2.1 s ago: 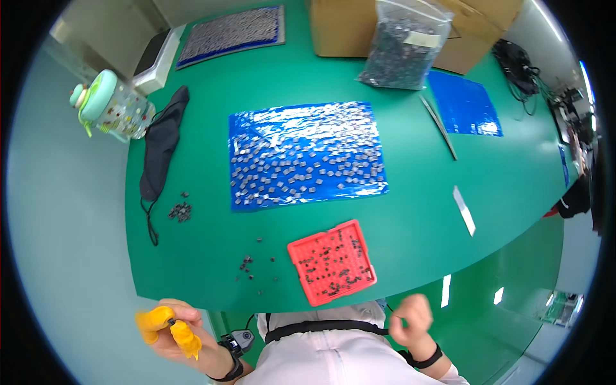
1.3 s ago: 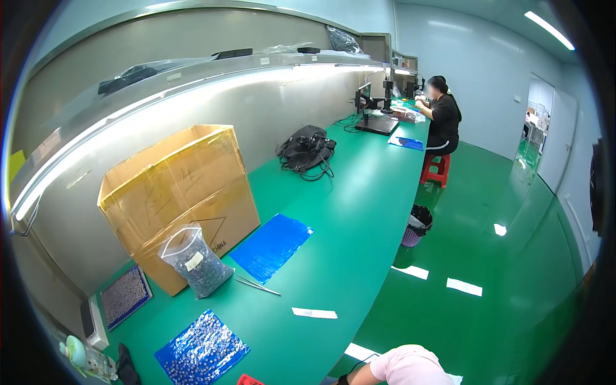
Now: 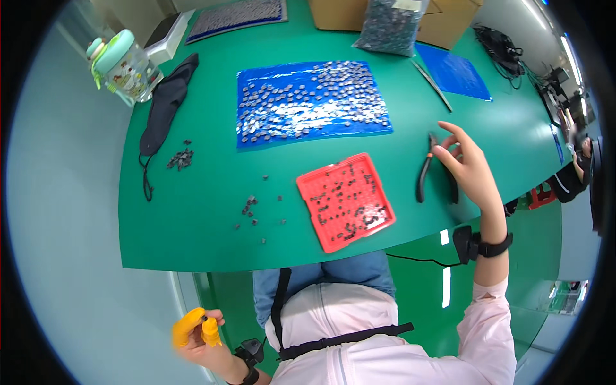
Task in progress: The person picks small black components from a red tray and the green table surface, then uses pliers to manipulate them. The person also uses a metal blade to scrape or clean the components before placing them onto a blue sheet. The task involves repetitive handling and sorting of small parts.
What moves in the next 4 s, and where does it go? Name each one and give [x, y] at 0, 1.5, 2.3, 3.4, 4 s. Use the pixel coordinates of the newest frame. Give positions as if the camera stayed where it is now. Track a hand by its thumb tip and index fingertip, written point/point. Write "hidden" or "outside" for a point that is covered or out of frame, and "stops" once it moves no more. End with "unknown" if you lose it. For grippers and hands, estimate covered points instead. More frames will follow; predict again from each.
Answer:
black and orange pliers: [435, 162] [435, 165] [428, 159] [409, 239] [392, 251]
small black component: [204, 318] hidden hidden [357, 260] [348, 268]
left hand: [206, 313]/[194, 311] [274, 253]/[265, 242] [239, 253]/[227, 243] [350, 266]/[345, 247] [335, 268]/[334, 253]
right hand: [437, 151]/[443, 127] [348, 212]/[348, 179] [409, 170]/[431, 152] [397, 271]/[415, 219] [386, 276]/[396, 232]

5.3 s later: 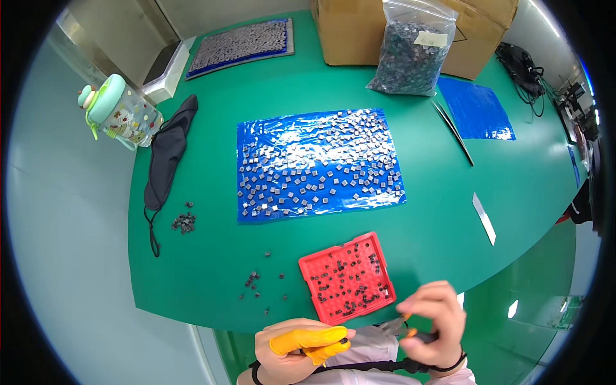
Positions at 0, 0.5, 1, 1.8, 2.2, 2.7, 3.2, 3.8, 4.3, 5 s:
black and orange pliers: [406, 326] [383, 334] [384, 340] [386, 338] [397, 305] [390, 288] [409, 290] [435, 247] stops
metal blade with taped handle: [484, 218] [484, 218] [484, 218] [484, 218] [484, 218] [484, 218] [484, 218] [484, 218] [493, 230] [357, 356]
small black component: [344, 341] [346, 342] [348, 348] [352, 347] [317, 344] [321, 344] [314, 345] [306, 346] [320, 363] [324, 364]
left hand: [338, 340]/[334, 329] [339, 342]/[334, 329] [347, 352]/[347, 340] [342, 345]/[334, 338] [325, 340]/[320, 334] [326, 343]/[322, 329] [330, 315]/[322, 304] [315, 342]/[303, 334] [317, 361]/[314, 350] [319, 356]/[317, 349]
right hand: [393, 342]/[405, 307] [377, 346]/[379, 314] [378, 349]/[383, 326] [376, 348]/[382, 320] [393, 319]/[404, 287] [398, 306]/[399, 271] [409, 303]/[420, 271] [479, 232]/[493, 213] [490, 243]/[491, 228] [363, 352]/[361, 346]

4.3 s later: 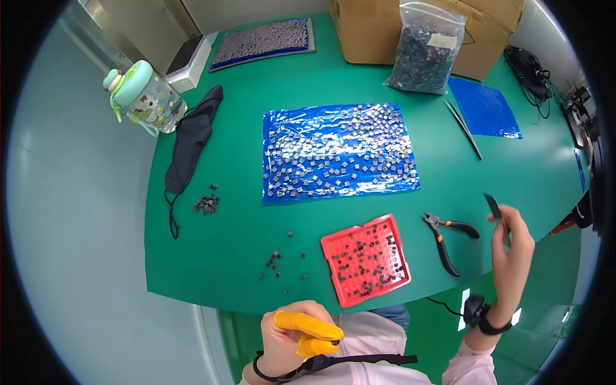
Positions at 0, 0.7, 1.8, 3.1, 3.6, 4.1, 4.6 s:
metal blade with taped handle: [498, 218] [373, 332] [392, 325] [386, 318] [391, 328] [389, 322] [387, 323]
small black component: [335, 343] [339, 343] [338, 344] [341, 325] [346, 331] [355, 331] [353, 332]
left hand: [333, 340]/[330, 329] [334, 335]/[332, 328] [343, 346]/[337, 333] [340, 333]/[328, 307] [344, 336]/[335, 312] [353, 335]/[346, 312] [342, 329]/[340, 313]
right hand: [495, 230]/[496, 216] [378, 330]/[376, 322] [390, 330]/[387, 329] [386, 317]/[367, 315] [389, 329]/[392, 319] [395, 321]/[390, 316] [391, 326]/[387, 325]

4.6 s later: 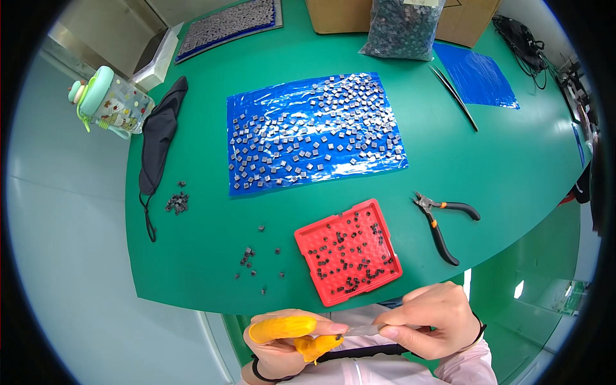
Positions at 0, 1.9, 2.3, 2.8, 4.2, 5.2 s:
metal blade with taped handle: [375, 329] [384, 334] [385, 338] [386, 332] [386, 311] [387, 318]
small black component: [339, 337] [337, 334] [341, 336] [345, 338] [350, 335] [360, 337]
left hand: [327, 332]/[322, 316] [335, 338]/[327, 322] [336, 336]/[319, 323] [345, 337]/[341, 322] [350, 338]/[343, 320] [351, 332]/[344, 321]
right hand: [382, 329]/[377, 327] [390, 335]/[390, 324] [386, 337]/[386, 333] [386, 332]/[387, 330] [373, 339]/[369, 312] [371, 336]/[367, 321]

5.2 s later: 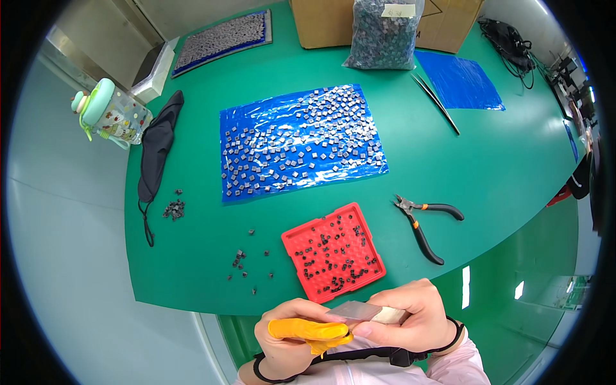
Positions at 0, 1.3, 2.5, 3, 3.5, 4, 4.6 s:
metal blade with taped handle: [368, 312] [408, 271] [481, 203] [473, 188] stops
small black component: [346, 334] [334, 332] [242, 126] hidden hidden hidden hidden
left hand: [338, 330]/[331, 319] [335, 331]/[327, 319] [228, 128]/[234, 120] [207, 179]/[213, 167] [254, 264]/[253, 249] [232, 261]/[234, 244] [224, 282]/[220, 273]
right hand: [356, 331]/[352, 317] [395, 283]/[390, 271] [475, 206]/[473, 204] [474, 203]/[482, 181] [418, 257]/[438, 208] [423, 248]/[439, 204] [430, 241]/[439, 207]

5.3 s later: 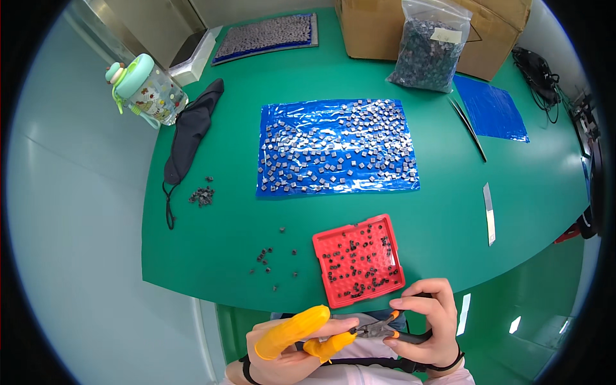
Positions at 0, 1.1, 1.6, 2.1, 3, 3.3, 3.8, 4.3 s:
left hand: [343, 342]/[325, 302] [341, 332]/[334, 308] [358, 334]/[357, 323] [362, 324]/[358, 298] [365, 335]/[357, 310] [349, 330]/[348, 317] stops
right hand: [379, 343]/[395, 304] [389, 329]/[399, 300] [384, 333]/[398, 309] [387, 327]/[405, 302] [383, 330]/[401, 303] stops

